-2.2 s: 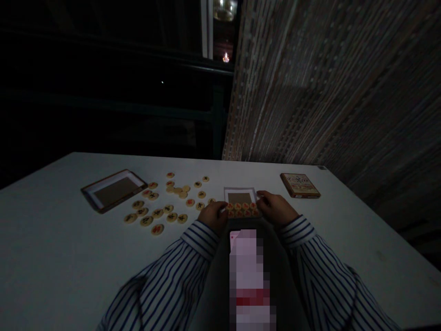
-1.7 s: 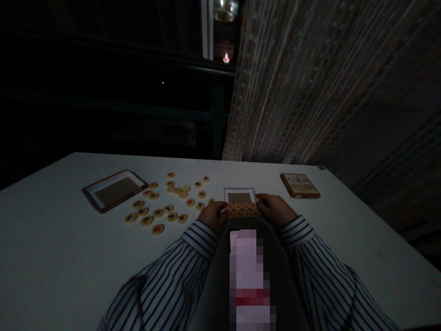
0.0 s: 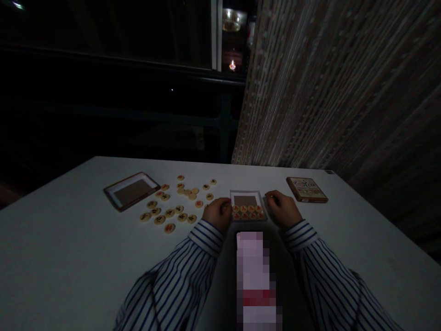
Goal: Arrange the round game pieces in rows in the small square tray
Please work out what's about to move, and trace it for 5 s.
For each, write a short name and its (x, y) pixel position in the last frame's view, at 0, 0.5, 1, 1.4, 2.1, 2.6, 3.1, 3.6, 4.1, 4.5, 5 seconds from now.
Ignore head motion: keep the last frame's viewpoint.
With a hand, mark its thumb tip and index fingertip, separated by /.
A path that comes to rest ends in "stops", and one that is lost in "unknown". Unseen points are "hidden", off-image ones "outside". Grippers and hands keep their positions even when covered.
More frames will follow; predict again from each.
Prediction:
left hand: (229, 206)/(230, 201) (225, 203)/(226, 198) (205, 201)/(206, 197) (170, 191)/(170, 188) (146, 198)/(154, 191) (146, 201)/(153, 190) (147, 203)/(154, 190) (148, 202)/(154, 190) (147, 202)/(153, 191) (144, 195)/(152, 190) (146, 192)/(155, 190)
right hand: (269, 198)/(265, 197) (269, 197)/(265, 197) (264, 194)/(261, 193) (239, 188)/(236, 187) (191, 189)/(192, 185) (161, 197)/(165, 192) (155, 200)/(161, 196) (151, 200)/(159, 196) (151, 198)/(156, 195) (152, 194)/(154, 189) (148, 198)/(145, 192)

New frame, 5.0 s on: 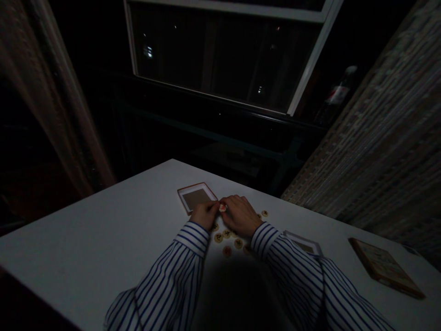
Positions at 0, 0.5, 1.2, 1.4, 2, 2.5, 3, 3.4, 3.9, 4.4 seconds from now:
round wooden game piece with red character: (223, 208) (229, 210) (244, 215) (249, 218) (268, 227) (276, 230) (282, 232) (291, 236) (310, 242) (306, 247)
left hand: (220, 204)/(223, 204) (229, 207)/(228, 206) (247, 215)/(244, 212) (251, 218)/(248, 214) (269, 227)/(265, 219) (282, 232)/(276, 223) (294, 239)/(284, 227) (306, 247)/(293, 233) (327, 254)/(315, 241) (318, 251)/(311, 247)
right hand: (224, 212)/(221, 204) (230, 216)/(227, 206) (250, 224)/(246, 213) (255, 228)/(250, 216) (283, 238)/(278, 224) (316, 240)/(307, 228) (340, 244)/(328, 234) (343, 247)/(330, 237) (350, 249)/(337, 240) (345, 252)/(334, 243)

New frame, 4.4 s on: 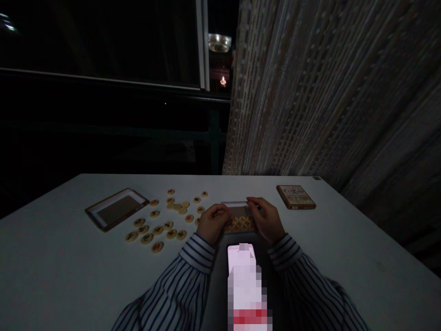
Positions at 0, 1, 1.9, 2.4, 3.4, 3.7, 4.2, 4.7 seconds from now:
round wooden game piece with red character: (228, 213) (234, 213) (239, 204) (246, 203) (248, 209) stops
left hand: (233, 213)/(229, 212) (233, 213)/(233, 209) (223, 213)/(224, 209) (221, 216)/(224, 211) stops
right hand: (251, 205)/(246, 200) (236, 219)/(233, 211) (242, 209)/(238, 202) (248, 206)/(245, 201) (248, 212)/(246, 209) stops

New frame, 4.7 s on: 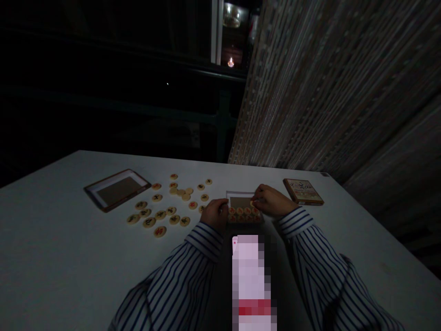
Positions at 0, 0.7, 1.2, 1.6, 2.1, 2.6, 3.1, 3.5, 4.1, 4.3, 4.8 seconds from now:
right hand: (254, 204)/(251, 202) (254, 205)/(251, 202) (254, 204)/(251, 202) (255, 203)/(252, 201) (254, 204)/(252, 201) (255, 205)/(251, 202) (256, 205)/(251, 202) (254, 205)/(251, 202) (254, 205)/(251, 202) (255, 204)/(251, 201) (263, 203)/(257, 195)

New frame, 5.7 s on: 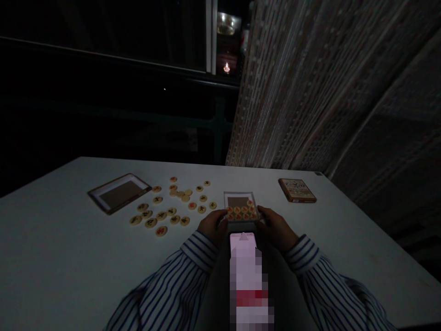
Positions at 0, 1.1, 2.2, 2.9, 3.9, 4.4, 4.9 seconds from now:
left hand: (225, 220)/(227, 212) (225, 220)/(228, 213) (226, 220)/(228, 213) (225, 220)/(228, 213) (164, 177)/(166, 173) (160, 168)/(166, 166) (161, 177)/(169, 172)
right hand: (258, 222)/(254, 207) (258, 222)/(254, 207) (258, 222)/(253, 207) (257, 220)/(255, 207) (241, 182)/(239, 180) (204, 177)/(204, 179) (178, 179)/(179, 180)

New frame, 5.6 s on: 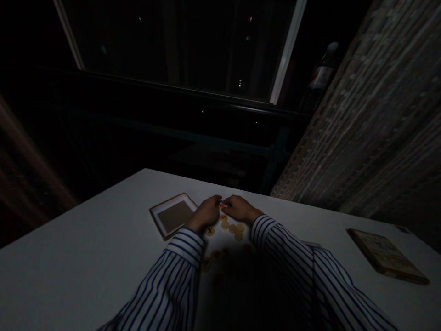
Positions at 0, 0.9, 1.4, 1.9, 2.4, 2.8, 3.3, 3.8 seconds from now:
round wooden game piece with red character: (223, 206) (229, 201) (240, 203) (247, 204) (263, 219) (281, 232) (299, 248) (300, 258)
left hand: (219, 203)/(223, 197) (228, 200)/(230, 199) (244, 206)/(243, 203) (258, 209)/(255, 204) (275, 224)/(269, 214) (297, 240)/(287, 228) (314, 252)/(303, 241) (313, 262)/(304, 252)
right hand: (224, 209)/(225, 210) (231, 204)/(228, 203) (243, 210)/(235, 200) (274, 223)/(265, 206) (322, 245)/(308, 227) (347, 264)/(331, 246) (348, 275)/(332, 257) (349, 278)/(333, 259)

